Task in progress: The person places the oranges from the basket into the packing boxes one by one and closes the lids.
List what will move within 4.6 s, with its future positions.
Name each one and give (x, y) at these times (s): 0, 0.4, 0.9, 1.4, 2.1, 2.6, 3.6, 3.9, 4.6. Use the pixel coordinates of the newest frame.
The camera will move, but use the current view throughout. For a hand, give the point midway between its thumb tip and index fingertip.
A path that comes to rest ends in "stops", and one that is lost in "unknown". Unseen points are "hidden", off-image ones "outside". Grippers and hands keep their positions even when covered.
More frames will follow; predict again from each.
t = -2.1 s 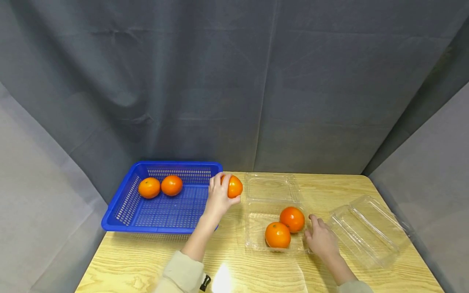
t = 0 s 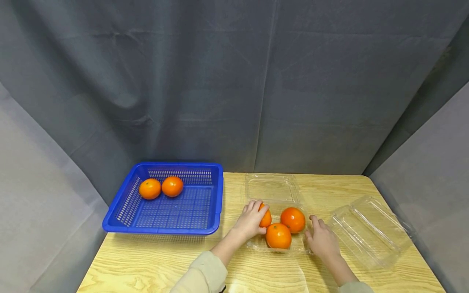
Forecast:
left hand: (273, 216) (274, 218) (274, 218) (273, 215) (259, 195) (253, 192) (256, 192) (258, 190) (256, 183)

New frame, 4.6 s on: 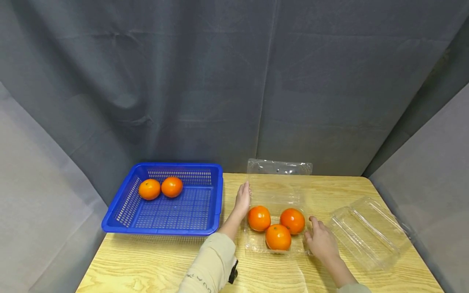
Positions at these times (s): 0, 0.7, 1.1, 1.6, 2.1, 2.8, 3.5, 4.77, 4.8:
clear plastic clamshell box: (276, 214) (277, 217) (278, 220) (278, 222) (279, 224) stops
left hand: (255, 184) (255, 182) (255, 186) (256, 190) (254, 194) (252, 211) (253, 225) (254, 240) (254, 240)
right hand: (312, 223) (312, 222) (313, 220) (323, 200) (326, 199) (322, 217) (317, 230) (315, 240) (315, 240)

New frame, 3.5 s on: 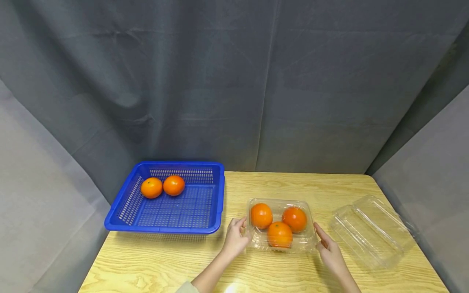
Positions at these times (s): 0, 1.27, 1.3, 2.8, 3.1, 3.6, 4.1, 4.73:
orange: (262, 216) (262, 216) (262, 216) (262, 216) (262, 216) (260, 215) (256, 206) (250, 191)
clear plastic clamshell box: (281, 225) (281, 226) (281, 226) (280, 226) (280, 226) (279, 224) (275, 215) (267, 199)
left hand: (255, 224) (256, 238) (256, 238) (266, 233) (268, 233) (268, 233) (264, 223) (258, 205)
right hand: (319, 229) (317, 239) (317, 239) (314, 238) (309, 238) (307, 236) (302, 226) (292, 208)

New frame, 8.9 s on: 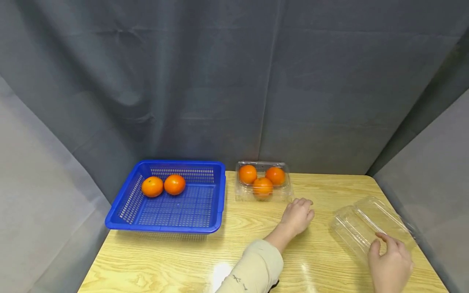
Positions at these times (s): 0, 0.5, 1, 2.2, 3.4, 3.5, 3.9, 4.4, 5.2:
clear plastic clamshell box: (374, 233) (374, 233) (373, 233) (364, 236) (343, 234) (342, 235) (336, 238) (329, 238) (322, 232)
left hand: (317, 205) (337, 213) (340, 215) (329, 220) (311, 228) (309, 228) (304, 232) (300, 237) (292, 243)
right hand: (380, 236) (392, 247) (398, 253) unknown

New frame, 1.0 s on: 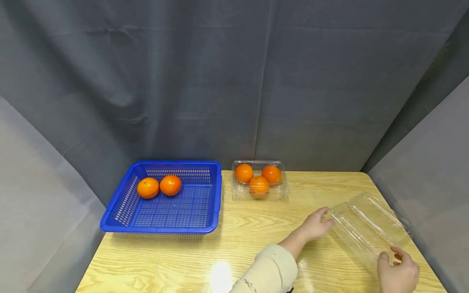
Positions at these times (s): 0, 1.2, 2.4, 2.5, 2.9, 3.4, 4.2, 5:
clear plastic clamshell box: (368, 230) (359, 232) (339, 231) (338, 232) (332, 235) (325, 235) (318, 229) (294, 224)
left hand: (336, 212) (325, 218) (307, 225) (306, 226) (301, 229) (297, 235) (289, 241) (273, 245)

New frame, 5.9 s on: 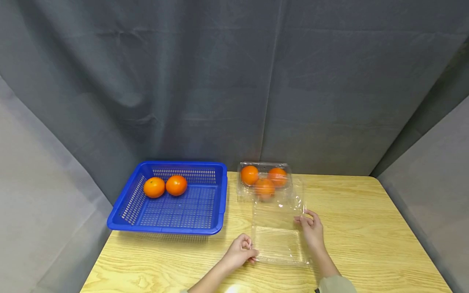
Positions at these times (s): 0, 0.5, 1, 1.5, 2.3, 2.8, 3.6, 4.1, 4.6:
clear plastic clamshell box: (279, 221) (273, 219) (270, 218) (270, 221) stops
left hand: (262, 246) (255, 245) (253, 243) (253, 244) (252, 243) (252, 242) (250, 238) (227, 211) (201, 190)
right hand: (307, 212) (300, 209) (297, 208) (298, 210) (300, 227) stops

